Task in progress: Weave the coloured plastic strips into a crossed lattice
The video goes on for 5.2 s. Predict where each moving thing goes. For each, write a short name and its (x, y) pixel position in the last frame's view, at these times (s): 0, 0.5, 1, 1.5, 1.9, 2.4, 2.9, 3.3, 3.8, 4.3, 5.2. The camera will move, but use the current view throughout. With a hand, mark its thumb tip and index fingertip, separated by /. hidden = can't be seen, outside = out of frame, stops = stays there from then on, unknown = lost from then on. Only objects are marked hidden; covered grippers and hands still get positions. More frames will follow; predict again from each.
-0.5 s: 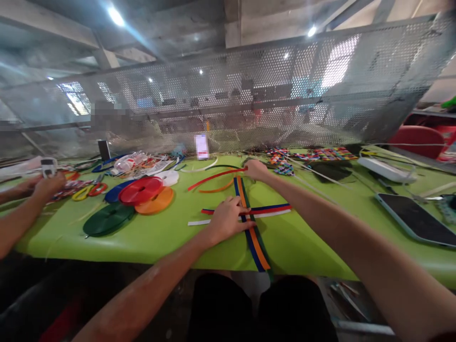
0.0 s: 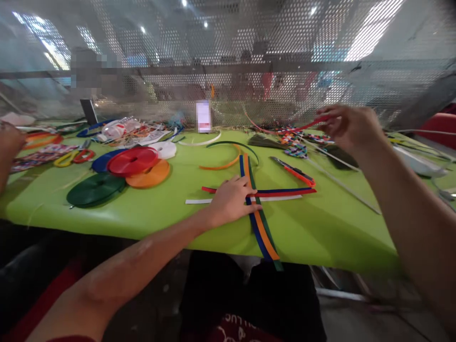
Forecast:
red plastic strip: (285, 131) (355, 186) (315, 144) (289, 150) (292, 128) (274, 162) (307, 187) (324, 188) (364, 230) (429, 294) (407, 292)
right hand: (327, 109)/(326, 117) (313, 125)/(322, 130) (342, 117)/(338, 107) (315, 144)/(319, 145) (312, 139)/(317, 145) (293, 147)/(298, 152) (292, 138)/(296, 136) (270, 166)/(268, 165) (284, 206)/(276, 208) (286, 212)/(277, 210) (281, 210)/(272, 209)

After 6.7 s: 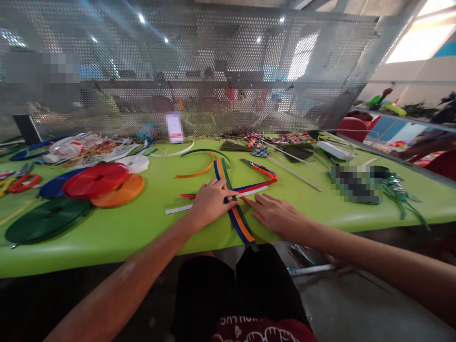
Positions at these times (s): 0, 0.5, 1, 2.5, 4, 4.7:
red plastic strip: (247, 200) (336, 271) (325, 266) (280, 270) (291, 262) (291, 262)
right hand: (252, 213)/(244, 202) (251, 209)/(244, 200) (245, 212)/(243, 199) (242, 203)/(239, 196) (251, 186)/(250, 188) (240, 188)/(237, 186)

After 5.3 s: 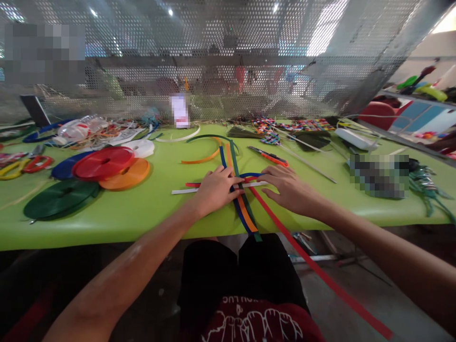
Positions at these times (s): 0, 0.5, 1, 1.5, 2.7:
red plastic strip: (303, 254) (303, 254) (303, 254) (279, 248) (253, 203)
right hand: (262, 187)/(255, 182) (266, 182)/(267, 179) (269, 212)/(256, 198) (251, 202)/(242, 192) (243, 195)/(236, 177)

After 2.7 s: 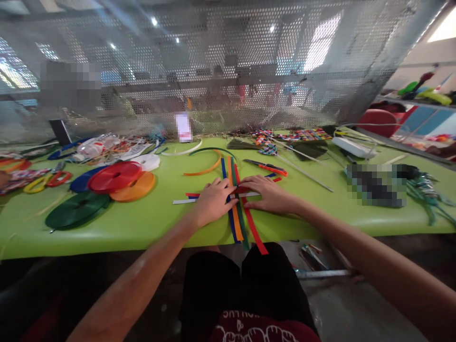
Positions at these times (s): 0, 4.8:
red plastic strip: (247, 213) (241, 196)
right hand: (242, 204)/(235, 188) (275, 175)/(271, 173)

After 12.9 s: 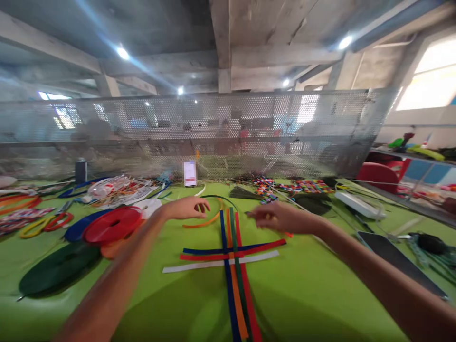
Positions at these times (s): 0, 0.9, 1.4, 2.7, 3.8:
orange plastic strip: (210, 221) (205, 202) (204, 192) (259, 180) (227, 203)
green plastic strip: (219, 197) (250, 194) (243, 182) (235, 197) (232, 200)
left hand: (205, 219)/(205, 214) (197, 208)/(196, 208) (197, 201)/(196, 200) (217, 202)/(220, 204) (223, 198)/(224, 204)
right hand: (248, 216)/(245, 210) (253, 198)/(255, 197) (255, 194)/(258, 200) (255, 202)/(243, 181) (245, 207)/(233, 202)

